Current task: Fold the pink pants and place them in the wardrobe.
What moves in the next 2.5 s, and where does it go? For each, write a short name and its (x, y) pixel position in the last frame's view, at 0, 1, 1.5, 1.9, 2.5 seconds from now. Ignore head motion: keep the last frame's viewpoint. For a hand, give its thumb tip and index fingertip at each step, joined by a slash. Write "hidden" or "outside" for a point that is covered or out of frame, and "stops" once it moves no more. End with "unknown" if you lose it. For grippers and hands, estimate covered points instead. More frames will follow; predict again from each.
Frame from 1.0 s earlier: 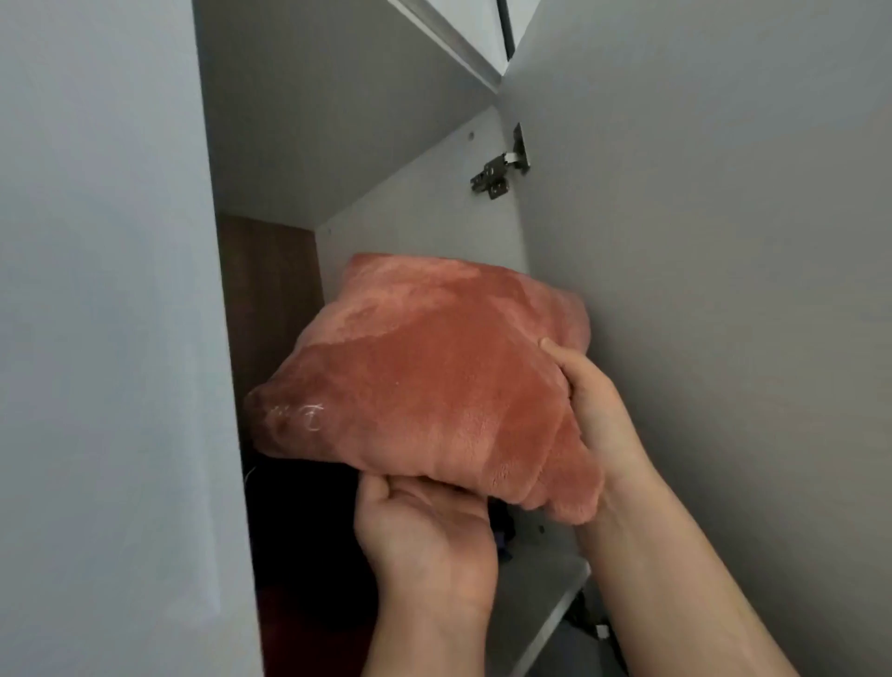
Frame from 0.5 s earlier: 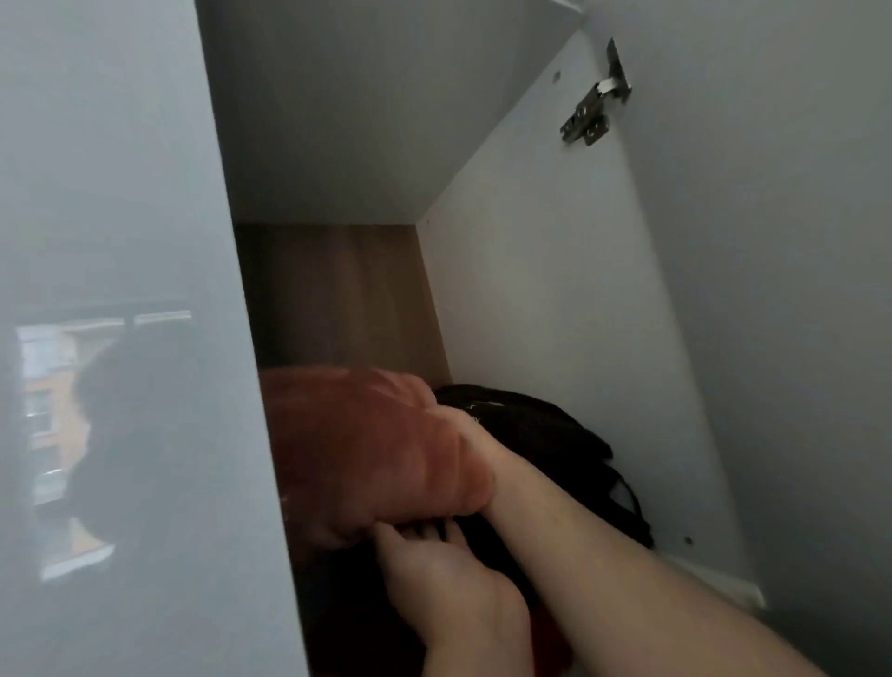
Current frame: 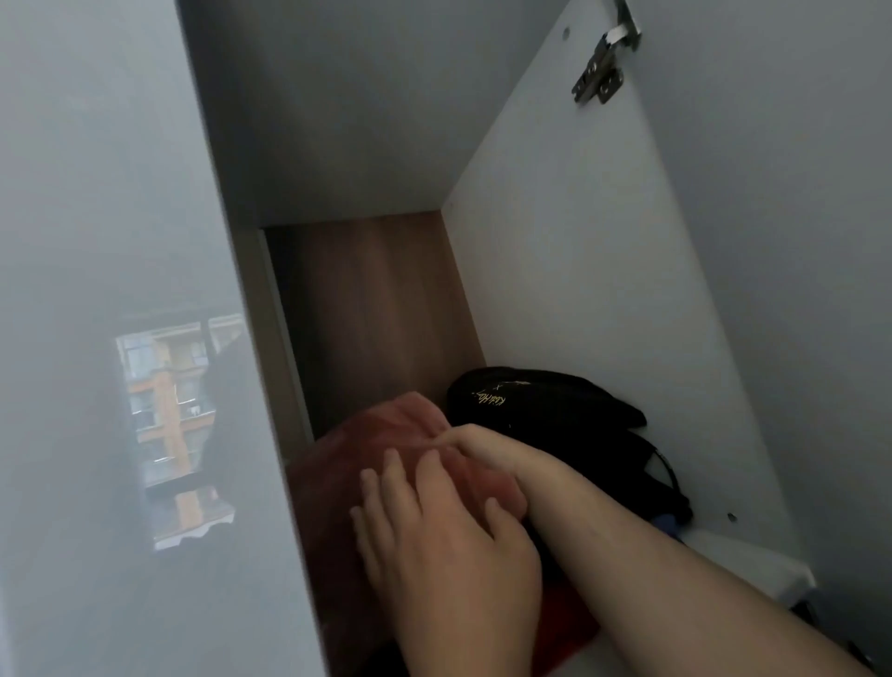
folded pink pants: (383, 496) (391, 566) (393, 565) (392, 574) (397, 565)
left hand: (537, 393)/(479, 348) (555, 673)/(464, 647) outside/(476, 642) (568, 637)/(452, 544) (550, 613)/(465, 655)
right hand: (430, 452)/(426, 459) (406, 533)/(386, 489) (422, 527)/(391, 482) (417, 534)/(390, 482) (414, 542)/(388, 484)

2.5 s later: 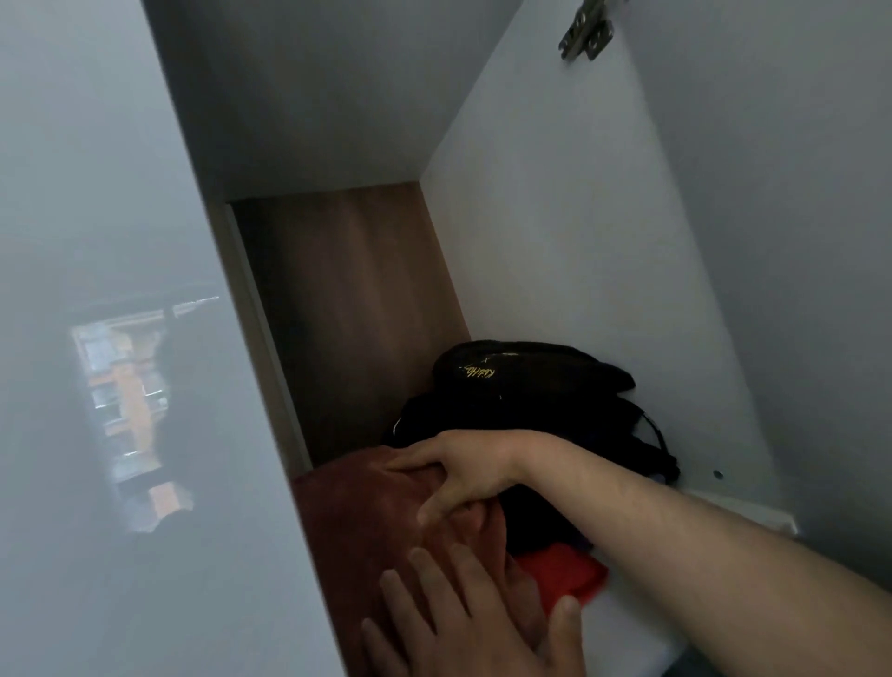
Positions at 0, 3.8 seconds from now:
white wardrobe door: (794, 258) (640, 558)
left hand: (554, 576)/(470, 622) outside
right hand: (413, 518)/(382, 463) outside

